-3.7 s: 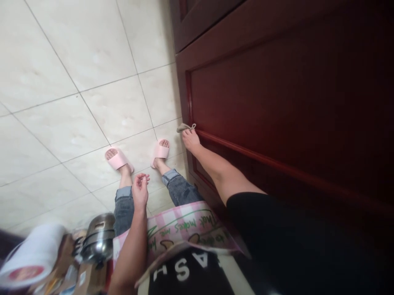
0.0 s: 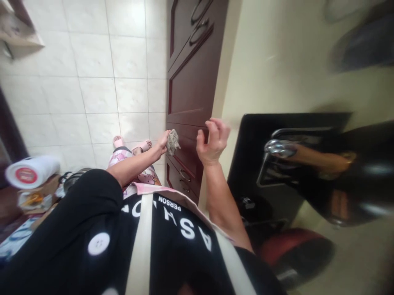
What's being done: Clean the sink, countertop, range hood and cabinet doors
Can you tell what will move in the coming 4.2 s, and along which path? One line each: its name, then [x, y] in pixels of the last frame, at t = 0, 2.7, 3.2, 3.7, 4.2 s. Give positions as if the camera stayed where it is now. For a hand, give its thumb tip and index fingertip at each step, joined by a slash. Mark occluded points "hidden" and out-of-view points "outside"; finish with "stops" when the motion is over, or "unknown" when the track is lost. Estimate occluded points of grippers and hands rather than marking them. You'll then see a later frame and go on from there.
small grey-green cleaning cloth: hidden hidden [179, 123] [201, 122] [196, 168]

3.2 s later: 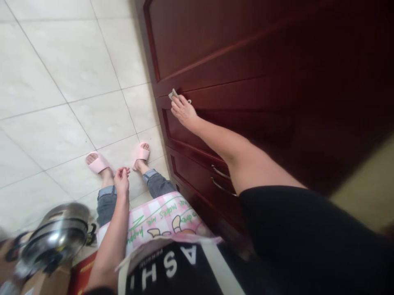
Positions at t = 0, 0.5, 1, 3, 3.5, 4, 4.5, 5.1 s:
small grey-green cleaning cloth: [174, 96] [257, 68] [255, 164] [180, 109] [171, 109] [177, 136] [176, 112] [181, 138]
left hand: [126, 165]/[126, 168] [131, 174]/[131, 174] [122, 198]/[123, 199] [148, 190]/[147, 190] [148, 188]/[149, 187] [145, 185]/[146, 184] [144, 185]/[145, 184] [140, 184]/[141, 183]
right hand: [175, 112]/[168, 110] [248, 100]/[225, 101] [263, 184]/[241, 166] [179, 124]/[176, 119] [169, 116]/[167, 112] [177, 142]/[177, 142] [174, 123]/[172, 118] [177, 145]/[177, 142]

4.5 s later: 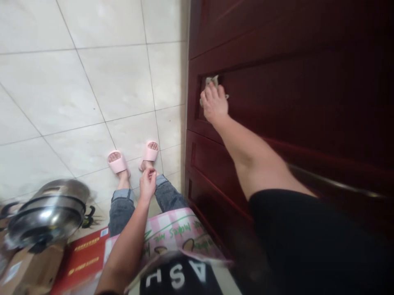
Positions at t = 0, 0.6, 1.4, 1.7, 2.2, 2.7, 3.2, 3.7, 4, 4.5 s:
small grey-green cleaning cloth: [212, 84] [211, 119] [241, 141] [203, 128] [188, 134] [214, 143] [280, 160] [356, 154] outside hidden
left hand: [155, 172]/[155, 171] [151, 170]/[151, 169] [149, 171]/[149, 170] [150, 172]/[150, 171] [152, 174]/[152, 173] [152, 178]/[152, 176] [141, 203]/[142, 200] [131, 235]/[132, 227] [134, 242]/[135, 232] [229, 266]/[217, 249]
right hand: [205, 99]/[202, 93] [204, 128]/[203, 126] [232, 157]/[226, 145] [202, 140]/[197, 133] [189, 145]/[185, 141] [215, 159]/[206, 151] [251, 172]/[248, 167] unknown

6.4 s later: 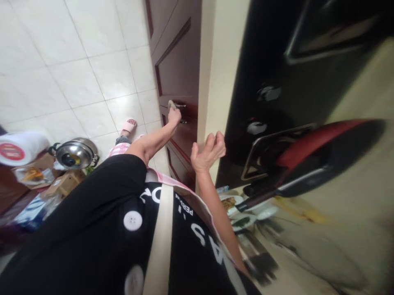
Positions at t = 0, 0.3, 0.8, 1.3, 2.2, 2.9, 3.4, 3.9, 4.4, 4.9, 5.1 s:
small grey-green cleaning cloth: [172, 106] [180, 110] [186, 125] [193, 130] [193, 139] [170, 167] [195, 123] [181, 123] [169, 118] [169, 132] [169, 102]
left hand: [179, 110]/[181, 107] [188, 117]/[187, 111] [187, 135]/[190, 124] [197, 156]/[201, 143] [197, 160]/[203, 147] [164, 161]/[167, 161] [125, 166]/[127, 169] [135, 162]/[135, 163] [142, 156]/[142, 157] stops
right hand: [195, 144]/[207, 134] [195, 143]/[206, 134] [200, 145]/[209, 134] [201, 145]/[212, 130] [218, 184]/[219, 167] [171, 164]/[173, 150] [194, 136]/[196, 124] [180, 131]/[182, 125] [167, 124]/[170, 121] [170, 135]/[172, 136] [165, 111]/[163, 108]

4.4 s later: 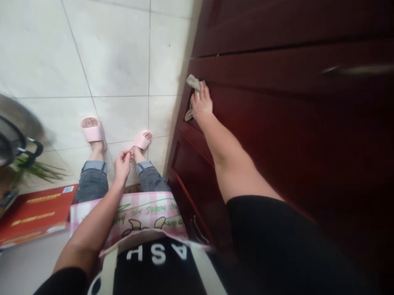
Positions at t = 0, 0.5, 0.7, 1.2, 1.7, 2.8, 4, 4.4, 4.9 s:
small grey-green cleaning cloth: [193, 88] [187, 116] [228, 34] [179, 97] [196, 79] [304, 167] [177, 118] [223, 153] [236, 183]
left hand: [131, 153]/[131, 154] [136, 154]/[135, 156] [135, 155]/[134, 156] [133, 158]/[132, 159] [133, 157]/[132, 157] [127, 148]/[127, 148] [130, 155]/[130, 156] [123, 150]/[122, 150] [117, 160]/[117, 160]
right hand: [187, 98]/[189, 95] [189, 122]/[189, 123] [205, 62]/[195, 57] [176, 109]/[176, 106] [191, 96]/[189, 90] [280, 183]/[292, 158] [179, 133]/[178, 129] [223, 167]/[215, 154] [236, 201]/[228, 183]

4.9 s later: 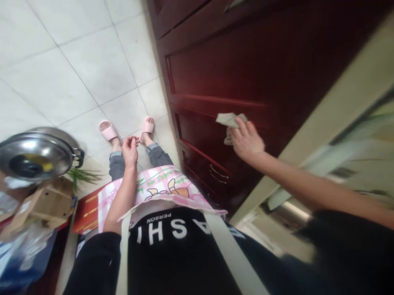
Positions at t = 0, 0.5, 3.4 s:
small grey-green cleaning cloth: [230, 123] hidden [258, 121]
left hand: [134, 138]/[134, 139] [143, 143]/[141, 146] [319, 136]/[303, 143]

